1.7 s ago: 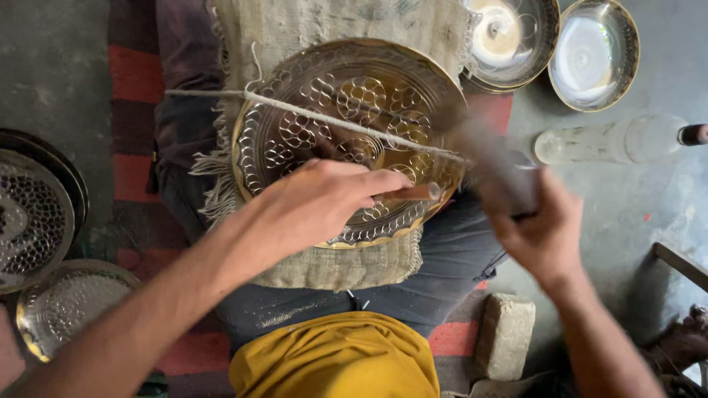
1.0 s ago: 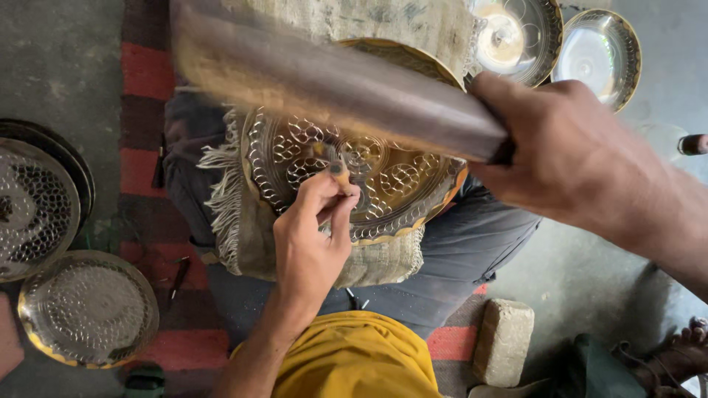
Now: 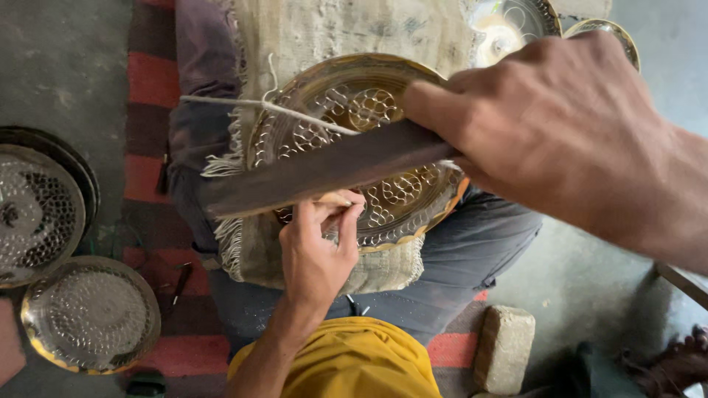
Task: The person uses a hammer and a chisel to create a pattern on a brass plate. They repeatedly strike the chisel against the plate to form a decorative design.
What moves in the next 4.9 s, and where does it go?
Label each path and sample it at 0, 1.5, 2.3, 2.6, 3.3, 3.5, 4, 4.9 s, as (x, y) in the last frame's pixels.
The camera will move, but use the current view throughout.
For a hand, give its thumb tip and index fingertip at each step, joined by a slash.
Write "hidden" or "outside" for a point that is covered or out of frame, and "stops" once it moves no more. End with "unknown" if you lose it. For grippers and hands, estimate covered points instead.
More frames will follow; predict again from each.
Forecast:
dark wooden mallet bar: (348, 164) (558, 239) (521, 294) (504, 259) (405, 158) (396, 150) (606, 183) (477, 196)
small wooden-handled chisel: (335, 200) (427, 193) (432, 251) (430, 219) (346, 197) (342, 189) (435, 206) (413, 199)
left hand: (355, 202)/(338, 191) (395, 206)/(432, 185) (395, 217)/(429, 240) (371, 197)/(430, 206) (361, 201)/(351, 183) (357, 200)/(343, 184) (384, 201)/(442, 193) (381, 202)/(420, 184)
right hand: (447, 139)/(433, 103) (480, 234)/(487, 245) (459, 256)/(461, 269) (472, 245)/(490, 265) (503, 155)/(508, 136) (512, 153)/(507, 127) (489, 222)/(509, 215) (510, 223)/(530, 226)

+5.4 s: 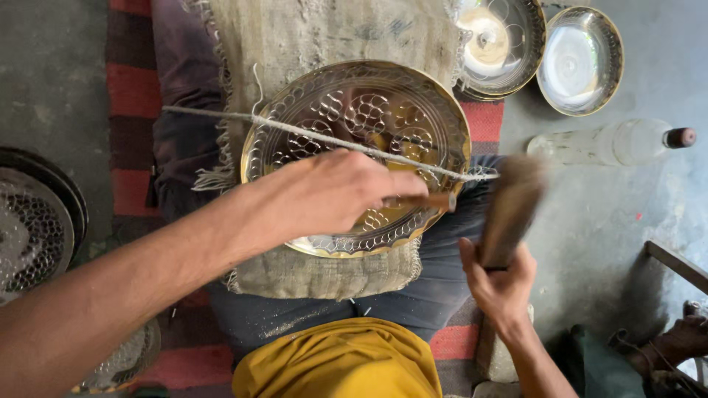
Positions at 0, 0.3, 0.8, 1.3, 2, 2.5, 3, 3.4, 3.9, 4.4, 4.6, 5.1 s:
dark wooden mallet bar: (509, 216) (531, 192) (482, 152) (442, 133) hidden hidden hidden hidden (469, 300) stops
small wooden-handled chisel: (423, 200) (418, 206) (395, 188) (243, 166) outside outside outside (105, 8) (190, 58) (220, 82) (215, 83) (202, 82)
white cord: (345, 144) (345, 144) (345, 144) (345, 144) (334, 160) (338, 143) (333, 121) (345, 139) (414, 205) (424, 182) (379, 175) (352, 215)
left hand: (368, 198)/(426, 191) (361, 199)/(414, 195) (361, 201)/(393, 179) (281, 176)/(270, 181) outside (114, 31)/outside outside (130, 32)/(121, 9) (230, 67)/(223, 51) (254, 83)/(250, 69) (247, 69)/(238, 63) (231, 69)/(228, 62)
right hand: (465, 242)/(477, 252) (491, 221)/(505, 232) (500, 189)/(529, 182) (496, 173)/(514, 143) (457, 278)/(468, 284) (432, 293)/(459, 275) (435, 279)/(455, 257) (442, 275)/(453, 258) (610, 329)/(610, 291) (664, 247)/(655, 252) (510, 163)/(512, 151) (537, 196)/(539, 204)

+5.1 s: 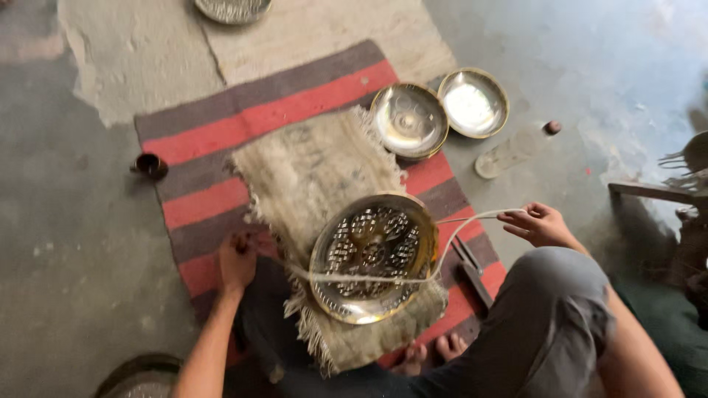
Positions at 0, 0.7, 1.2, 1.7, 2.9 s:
small wooden-handled chisel: (240, 243) (215, 266) (231, 316) (234, 335) (270, 317)
brass plate with floral engraving: (373, 258) (373, 258) (373, 258) (373, 258) (354, 251)
white cord: (382, 280) (364, 289) (357, 310) (343, 306) (342, 312)
left hand: (254, 225)/(251, 222) (220, 234)/(217, 243) (233, 296)/(229, 294) (245, 303)/(238, 320) (305, 295)/(285, 305)
right hand: (499, 198)/(504, 203) (483, 283)/(479, 279) (469, 307)/(447, 322) (455, 217)/(449, 207) (402, 196)/(411, 188)

